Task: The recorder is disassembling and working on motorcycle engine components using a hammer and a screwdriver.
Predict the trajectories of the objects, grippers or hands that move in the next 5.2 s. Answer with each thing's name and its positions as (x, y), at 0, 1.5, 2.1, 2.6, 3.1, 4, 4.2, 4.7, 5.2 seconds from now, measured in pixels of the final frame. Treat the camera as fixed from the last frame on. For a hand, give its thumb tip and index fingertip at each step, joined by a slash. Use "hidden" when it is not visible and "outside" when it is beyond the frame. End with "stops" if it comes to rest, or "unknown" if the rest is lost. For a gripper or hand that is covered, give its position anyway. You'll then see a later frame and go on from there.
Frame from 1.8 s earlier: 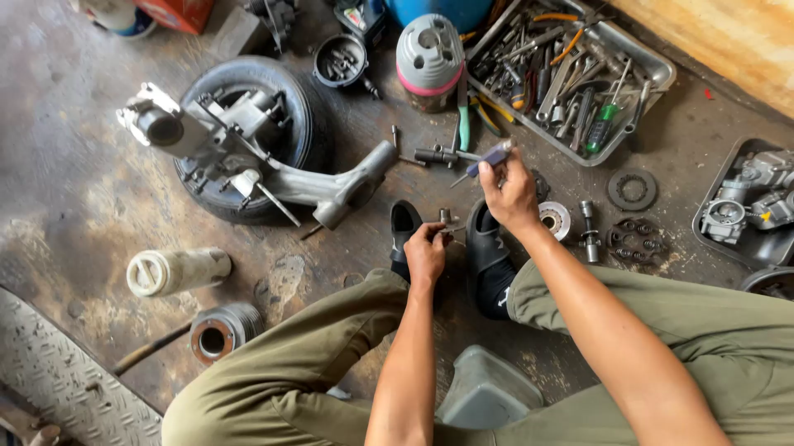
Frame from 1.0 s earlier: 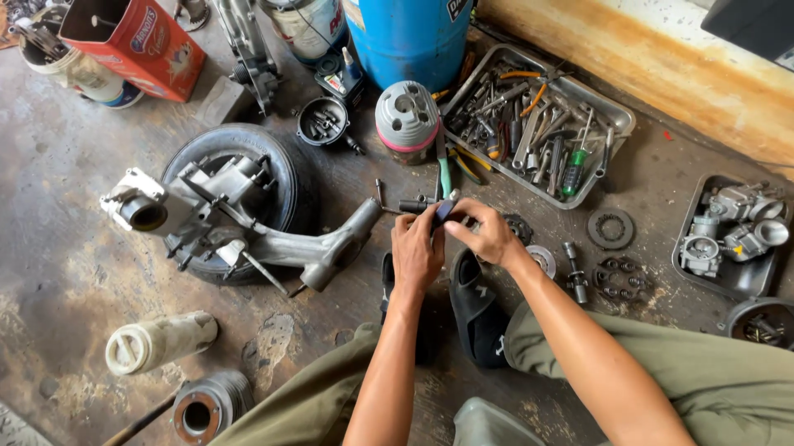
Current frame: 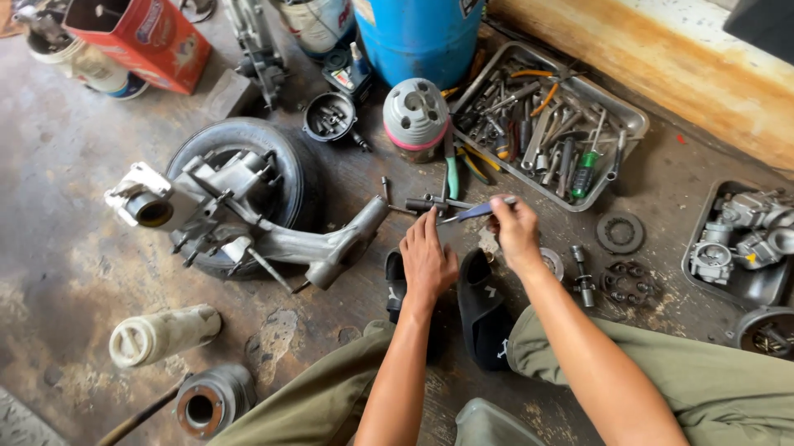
blue-handled screwdriver: (479, 211) (444, 225) hidden hidden hidden hidden hidden hidden hidden
claw hammer with black and yellow grip: hidden hidden outside outside outside outside outside (61, 35) outside
left hand: (449, 250)/(434, 208) (442, 264)/(417, 220) (219, 200)/(231, 194) outside outside outside outside outside outside
right hand: (494, 198)/(492, 197) (446, 207)/(461, 191) (378, 96)/(411, 136) unknown

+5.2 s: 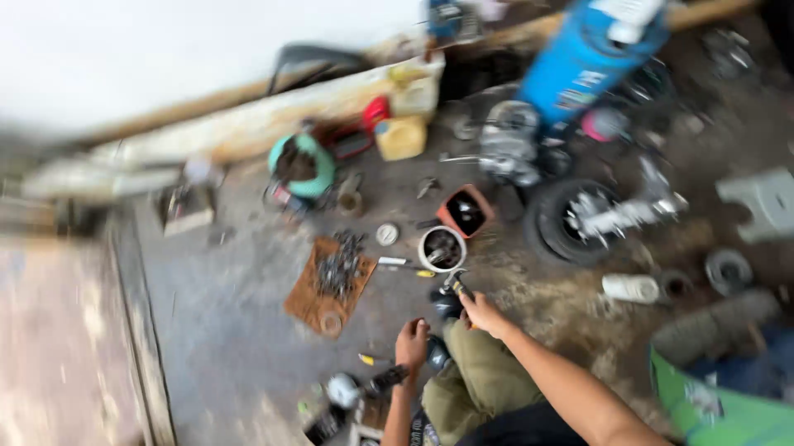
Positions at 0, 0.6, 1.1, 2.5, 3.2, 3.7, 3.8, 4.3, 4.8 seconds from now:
blue-handled screwdriver: hidden hidden (522, 206) (522, 206) (522, 206) (522, 206) (522, 206) (522, 206) (548, 187)
claw hammer with black and yellow grip: (460, 290) (650, 380) outside outside outside outside (771, 8) (723, 47) (717, 64)
round metal clutch plate with hub: hidden hidden hidden hidden outside (698, 113) (696, 113) (681, 120) (691, 101)
left hand: (421, 324)/(423, 321) (593, 365)/(582, 362) (715, 284)/(700, 289) outside outside (713, 116)/(696, 121) (710, 113)/(691, 119) (689, 116)/(680, 123) (698, 97)/(682, 106)
right hand: (463, 296)/(460, 308) (647, 372)/(625, 383) outside outside outside (772, 13)/(768, 21) (758, 22)/(754, 28) (714, 62)/(714, 58) (712, 84)/(706, 76)

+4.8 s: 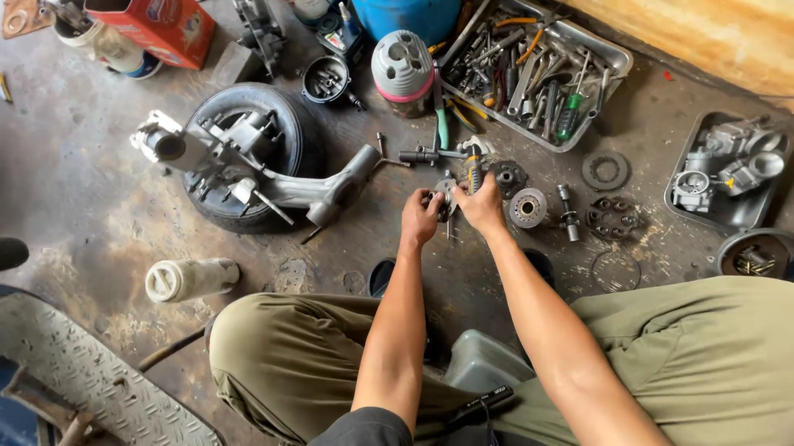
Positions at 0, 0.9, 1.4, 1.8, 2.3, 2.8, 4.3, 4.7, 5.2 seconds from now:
blue-handled screwdriver: (452, 237) (453, 185) (459, 136) (448, 148) (454, 155) (472, 138) (539, 290) (534, 291) (507, 314)
claw hammer with black and yellow grip: (474, 171) (468, 172) (490, 122) (475, 138) (482, 144) (503, 134) (627, 301) (610, 297) (578, 328)
round metal clutch plate with hub: (444, 198) (430, 206) (426, 210) (429, 206) (430, 201) (431, 202) (442, 271) (455, 279) (452, 278)
left hand: (441, 195)/(433, 194) (434, 227)/(418, 198) (427, 223)/(418, 204) (427, 216)/(417, 201) (427, 213)/(422, 188) (424, 218)/(418, 188) (435, 321)/(421, 277) (446, 325)/(437, 273) (445, 344)/(472, 281)
right hand: (454, 191)/(471, 184) (448, 191)/(467, 175) (454, 141)/(480, 131) (442, 157)/(464, 144) (445, 163)/(464, 147) (468, 147)/(485, 128) (536, 308)/(587, 254) (532, 308)/(576, 260) (501, 327)/(536, 291)

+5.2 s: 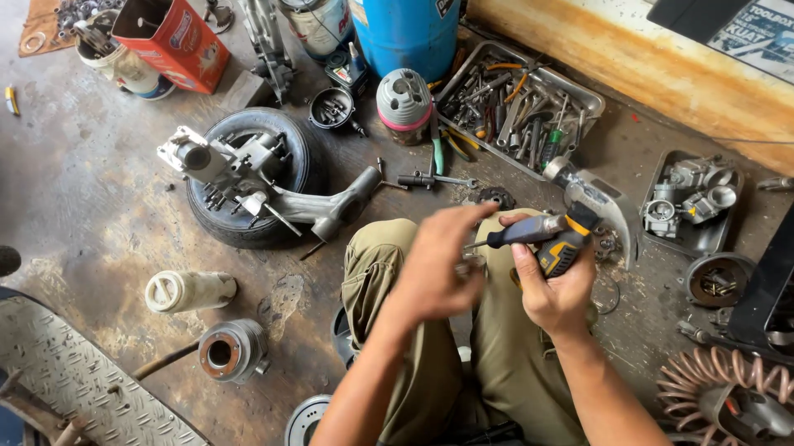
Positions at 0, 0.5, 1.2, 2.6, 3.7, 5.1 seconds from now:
blue-handled screwdriver: (519, 232) (512, 244) (506, 252) (511, 255) (527, 250) (525, 262)
claw hammer with black and yellow grip: (574, 232) (576, 246) (594, 282) (631, 284) (627, 271) (594, 280)
round metal clutch plate with hub: (469, 265) (469, 265) (469, 265) (469, 265) (449, 256) (434, 242)
left hand: (466, 271)/(491, 201) (521, 242)/(510, 231) (514, 234)/(497, 246) (522, 239)/(503, 242) (433, 266)/(441, 229) (534, 239)/(509, 254)
right hand: (514, 244)/(540, 208) (554, 263)/(562, 241) (575, 298)/(581, 284) (568, 308)/(611, 274) (546, 270)/(593, 258) (530, 273)/(565, 272)

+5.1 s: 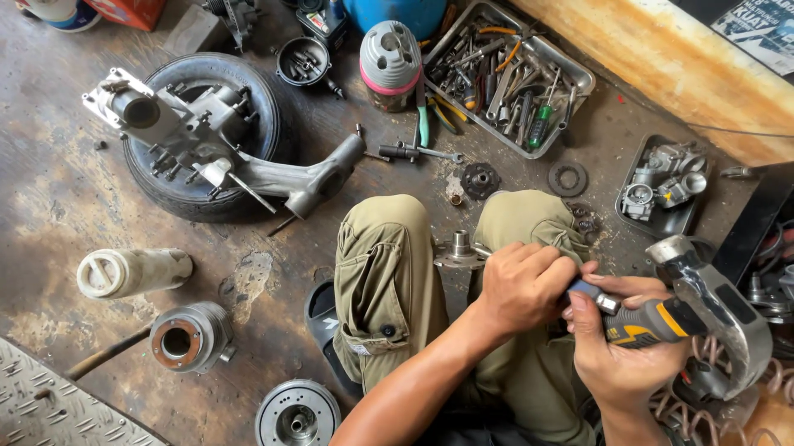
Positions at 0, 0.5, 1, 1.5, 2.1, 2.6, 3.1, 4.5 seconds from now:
blue-handled screwdriver: (576, 289) (571, 285) (561, 282) (547, 280) (596, 313) (604, 288) (615, 292) (570, 283)
claw hammer with black and yellow grip: (664, 320) (653, 316) (667, 315) (780, 409) (732, 369) (733, 349) (745, 352) (679, 327)
round metal clutch plate with hub: (459, 253) (459, 253) (459, 253) (459, 253) (459, 253) (476, 259) (492, 264) (499, 261)
left hand: (590, 264)/(558, 279) (580, 256)/(554, 273) (574, 251)/(548, 270) (559, 249)/(537, 272) (615, 278)/(582, 296) (531, 301)/(531, 213) (464, 276)/(483, 234) (485, 272)/(485, 234)
right hand: (578, 300)/(625, 305) (569, 297)/(620, 298) (618, 317)/(645, 302) (761, 418)/(723, 409) (675, 369)/(671, 349) (634, 320)/(701, 331) (642, 326)/(718, 332) (586, 315)/(638, 310)

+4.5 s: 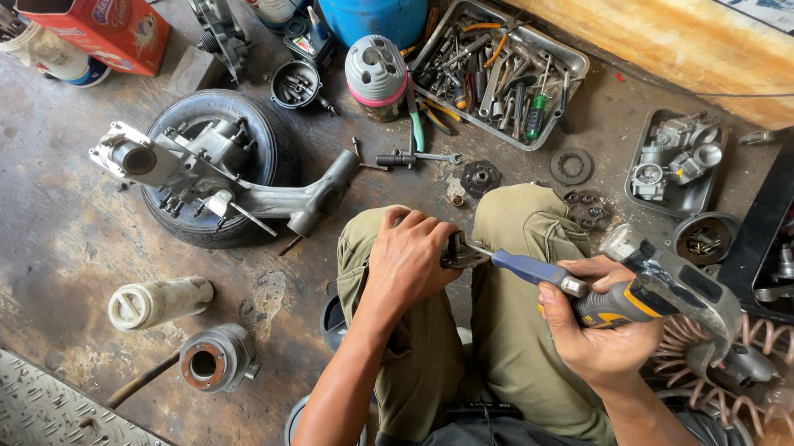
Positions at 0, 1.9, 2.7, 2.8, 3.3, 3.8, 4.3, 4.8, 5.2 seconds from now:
blue-handled screwdriver: (527, 268) (506, 261) (569, 282) (569, 277) (560, 279) (556, 280) (543, 280) stops
claw hammer with black and yellow grip: (633, 301) outside (687, 341) (688, 329) (679, 319) (672, 317) (652, 314) (644, 314) (642, 316)
round metal clutch plate with hub: (462, 253) (430, 255) (430, 255) (430, 255) (463, 267) (462, 260) stops
left hand: (456, 265)/(450, 228) (533, 255)/(532, 245) (521, 308)/(501, 225) (480, 306)/(460, 212) (454, 281)/(457, 240) (448, 281)/(455, 239) (454, 277)/(456, 238) (456, 276)/(460, 236) (452, 271)/(448, 238)
right hand: (546, 298)/(592, 287) (683, 345)/(733, 374) (592, 319)/(656, 317) (594, 312)/(659, 311) (586, 311)/(653, 298) (579, 309)/(641, 296) (564, 310)/(618, 297) (562, 303)/(610, 302) (562, 301)/(608, 302)

